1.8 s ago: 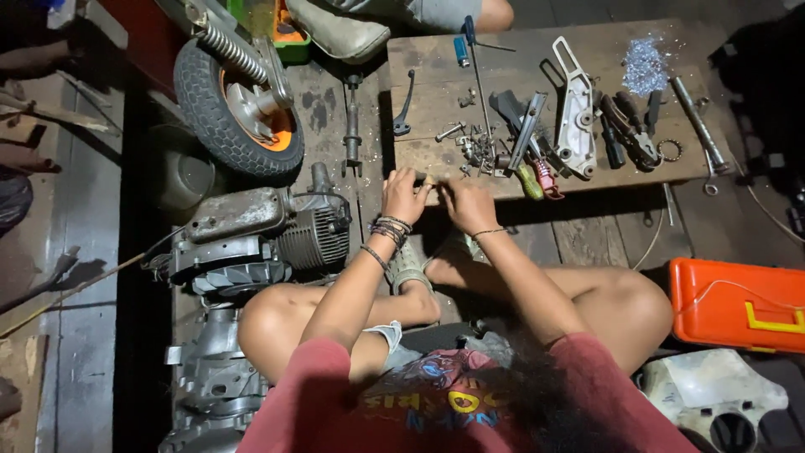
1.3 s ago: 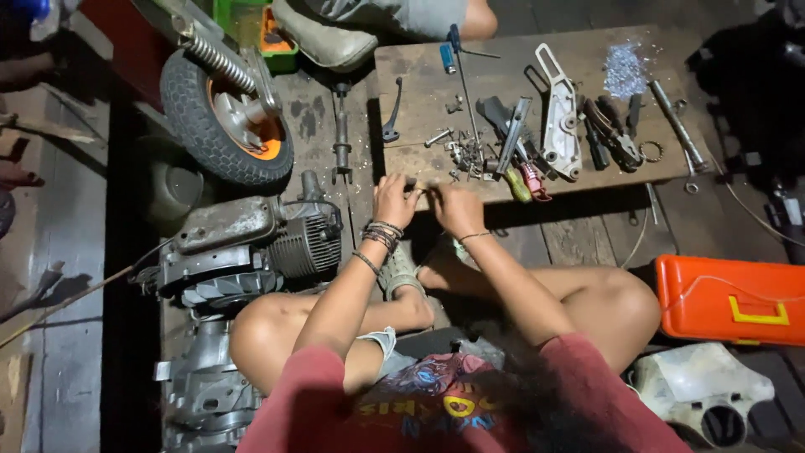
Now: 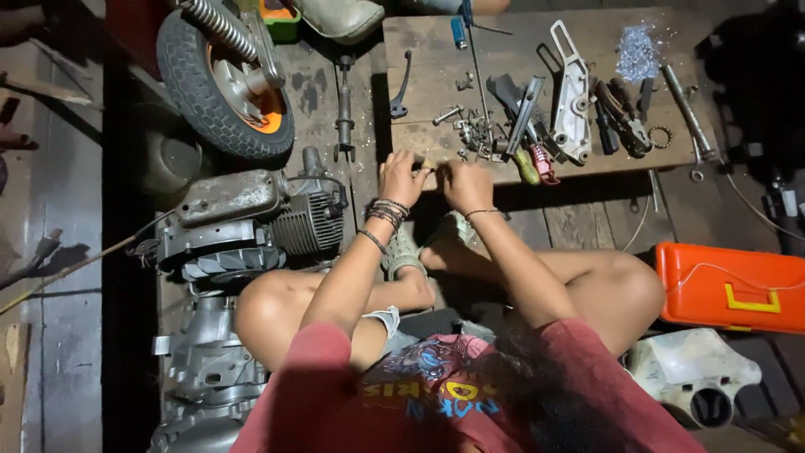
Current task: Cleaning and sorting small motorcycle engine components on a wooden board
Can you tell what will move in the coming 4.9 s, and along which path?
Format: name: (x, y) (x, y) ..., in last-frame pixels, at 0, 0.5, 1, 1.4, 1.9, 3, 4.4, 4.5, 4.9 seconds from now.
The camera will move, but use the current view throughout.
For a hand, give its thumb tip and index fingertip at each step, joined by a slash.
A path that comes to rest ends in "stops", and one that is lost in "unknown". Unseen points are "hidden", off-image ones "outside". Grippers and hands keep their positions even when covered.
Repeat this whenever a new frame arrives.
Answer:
left hand: (429, 172)/(417, 167) (430, 172)/(419, 166) (428, 173)/(419, 166) (429, 174)/(419, 172) (429, 171)/(420, 164) (426, 172)/(417, 168) (403, 173)/(395, 164) stops

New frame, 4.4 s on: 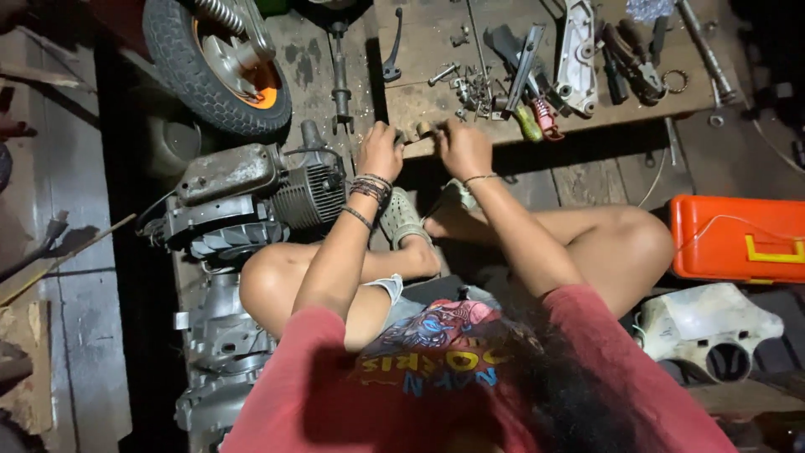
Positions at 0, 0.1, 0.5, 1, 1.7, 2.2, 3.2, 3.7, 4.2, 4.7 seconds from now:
left hand: (402, 147)/(394, 138) (402, 147)/(394, 135) (401, 143)/(394, 135) (415, 145)/(409, 141) (412, 153)/(410, 147) stops

